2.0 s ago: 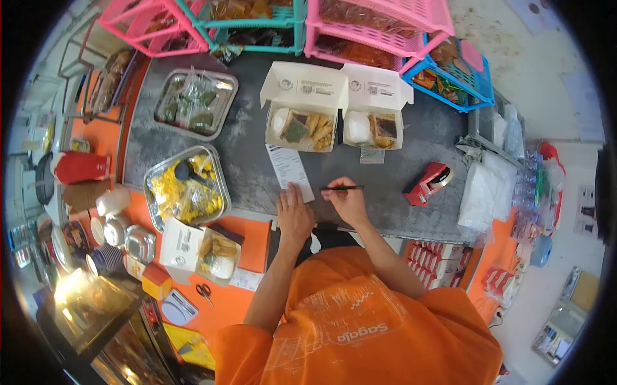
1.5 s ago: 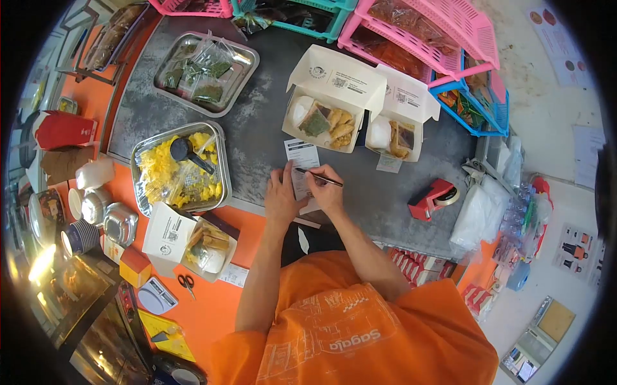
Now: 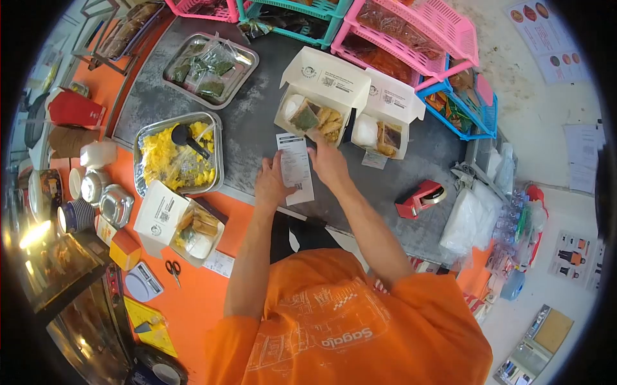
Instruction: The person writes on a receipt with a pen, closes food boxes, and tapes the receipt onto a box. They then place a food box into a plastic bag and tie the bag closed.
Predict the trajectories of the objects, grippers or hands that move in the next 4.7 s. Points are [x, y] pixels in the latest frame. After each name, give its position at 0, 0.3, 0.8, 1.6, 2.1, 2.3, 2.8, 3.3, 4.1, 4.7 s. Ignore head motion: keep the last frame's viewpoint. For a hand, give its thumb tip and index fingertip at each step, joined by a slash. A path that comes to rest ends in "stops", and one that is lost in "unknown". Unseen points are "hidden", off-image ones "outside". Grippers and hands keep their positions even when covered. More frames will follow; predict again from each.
black pen: [313, 141] [316, 151] [239, 249] [227, 264] [232, 262] [232, 261] [216, 261] stops
orange Mang Katsu food box: [381, 129] [381, 129] [381, 129] [381, 129] [381, 129] [381, 129] [381, 129] [381, 129] [392, 194] [397, 195]
orange Mang Katsu food box: [314, 110] [314, 122] stops
red tape dispenser: [420, 199] [420, 199] [420, 199] [420, 199] [420, 199] [420, 199] [420, 199] [426, 200] [434, 196] [434, 196]
small paper slip: [374, 160] [374, 160] [374, 160] [374, 160] [374, 160] [374, 160] [374, 160] [374, 160] [378, 223] hidden
left hand: [292, 188]/[279, 149] [292, 188]/[277, 153] [216, 276]/[196, 272] [216, 278]/[195, 271] [217, 278]/[196, 271] [217, 278]/[196, 271] [218, 278]/[197, 272] [255, 283]/[256, 282] [378, 211]/[370, 219] [378, 187]/[377, 171]
right hand: [316, 144]/[319, 138] [317, 158]/[321, 153] [224, 255]/[225, 254] [215, 267]/[217, 265] [219, 267]/[222, 267] [220, 265]/[222, 265] [219, 254]/[233, 255] [394, 195]/[403, 193] [397, 204]/[409, 190] [411, 194]/[418, 188]

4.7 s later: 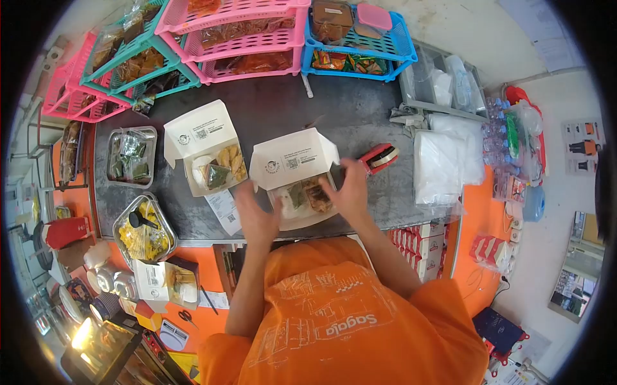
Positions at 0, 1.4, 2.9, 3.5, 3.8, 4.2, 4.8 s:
orange Mang Katsu food box: [302, 193] [313, 209] [313, 193] [304, 195] [297, 185] stops
orange Mang Katsu food box: [212, 162] [212, 162] [212, 162] [212, 162] [212, 162] [226, 161] [293, 207]
left hand: [273, 196]/[264, 183] [291, 224]/[270, 195] [318, 209]/[312, 176] [313, 209]/[307, 174] [268, 199]/[247, 176] [205, 194]/[204, 195] [254, 213]/[244, 201]
right hand: [323, 182]/[328, 171] [337, 211]/[340, 187] [327, 205]/[327, 210] [316, 208]/[320, 214] [303, 209]/[313, 210] [266, 160]/[271, 159] [335, 175]/[335, 165]

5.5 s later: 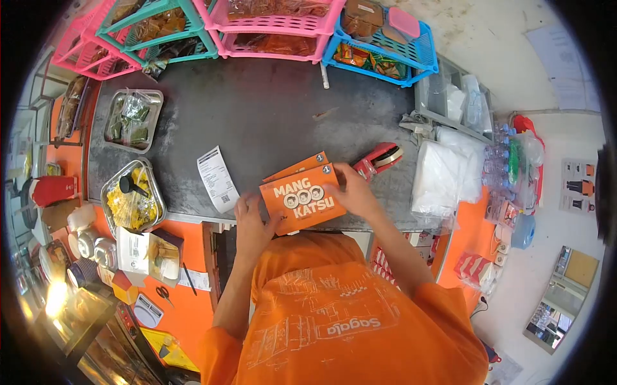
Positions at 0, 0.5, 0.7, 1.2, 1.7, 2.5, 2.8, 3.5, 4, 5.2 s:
long receipt with black header: [218, 179] [218, 179] [218, 179] [218, 179] [218, 179] [263, 200] [316, 220] [310, 150] stops
orange Mang Katsu food box: [303, 198] [303, 195] [311, 194] [312, 179] [308, 179] [303, 181] [303, 181] [306, 163] [298, 127] [298, 127]
left hand: [282, 214]/[265, 190] [305, 221]/[305, 182] [317, 219]/[316, 174] [324, 197]/[321, 160] [322, 188]/[319, 157] [257, 202]/[267, 190] [317, 240]/[324, 236] [275, 154]/[269, 150] [191, 243]/[184, 238] [162, 292]/[154, 287]
right hand: [325, 192]/[331, 165] [324, 208]/[317, 186] [373, 175]/[377, 171] [353, 192]/[351, 194] [327, 196]/[332, 195] [335, 213]/[333, 208] [310, 189]/[312, 181] [323, 150]/[322, 152] [197, 202]/[203, 190] [160, 245]/[157, 242]

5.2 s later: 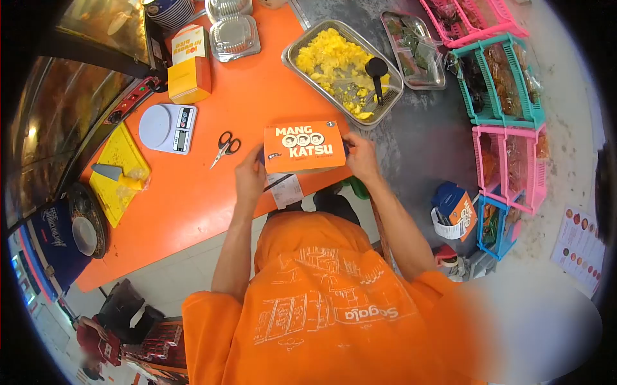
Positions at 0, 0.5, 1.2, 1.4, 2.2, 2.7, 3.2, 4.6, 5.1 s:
white paper receipt: [285, 190] [285, 190] [285, 190] [285, 190] [285, 190] [285, 190] [285, 190] [271, 155] [284, 160]
orange Mang Katsu food box: [304, 145] [306, 148] [310, 146] [312, 135] [269, 127] [415, 240] [423, 239] stops
left hand: [258, 155]/[259, 139] [277, 153]/[255, 126] [301, 170]/[301, 123] [303, 159]/[307, 109] [268, 162]/[247, 105] [405, 248]/[428, 234] [418, 254]/[433, 235] [290, 158]/[259, 156] [300, 162]/[262, 143]
right hand: [346, 141]/[345, 134] [333, 148]/[341, 128] [317, 158]/[307, 139] [308, 197]/[297, 182] [300, 202]/[298, 181] [448, 275]/[448, 280] [434, 273]/[431, 268] [418, 272]/[417, 271] [414, 269]/[414, 267]

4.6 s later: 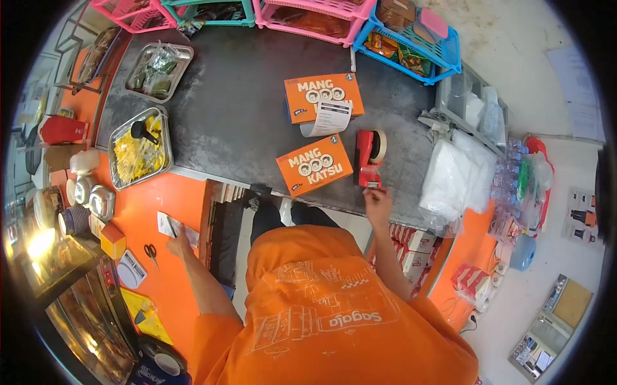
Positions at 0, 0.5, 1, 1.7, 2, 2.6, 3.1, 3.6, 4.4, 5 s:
white paper receipt: [178, 229] [167, 233] [300, 211] [319, 181] [287, 176] [228, 138] stops
orange Mang Katsu food box: [314, 166] [314, 166] [314, 166] [311, 165] [285, 165] [236, 135] stops
left hand: [181, 222]/[169, 239] [161, 231]/[139, 244] [298, 221]/[297, 191] [313, 226]/[318, 220] [265, 171]/[259, 163] [264, 191]/[269, 185] [268, 245]/[265, 241] [285, 335]/[279, 325] outside unknown
right hand: [366, 189]/[367, 189] [325, 205]/[326, 203] [291, 168]/[288, 165] [317, 149]/[341, 127] [287, 143]/[313, 135] outside/[297, 357] outside outside outside outside/[471, 384]

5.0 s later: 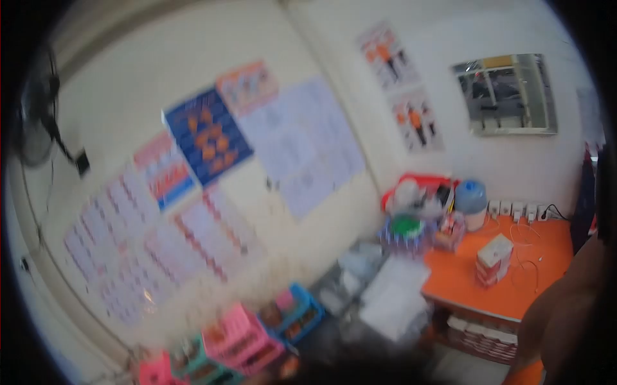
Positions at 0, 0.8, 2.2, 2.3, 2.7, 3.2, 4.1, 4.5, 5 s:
red tape dispenser: [339, 365] [340, 360] [335, 329] stops
clear plastic bag: hidden hidden [385, 306] [380, 297] [392, 306] [367, 347] outside [362, 371] [333, 378]
left hand: outside [356, 362]/[339, 357] [382, 302]/[383, 300] [381, 295]/[380, 293] [357, 345]/[361, 330] [345, 370]/[361, 360] outside outside outside
right hand: [506, 311]/[503, 305] [481, 198]/[479, 195] [382, 294]/[383, 292] [376, 286]/[378, 286] [400, 269]/[400, 274] [394, 318]/[391, 321] [356, 365]/[362, 366] [382, 330]/[390, 331] [368, 351]/[364, 349]

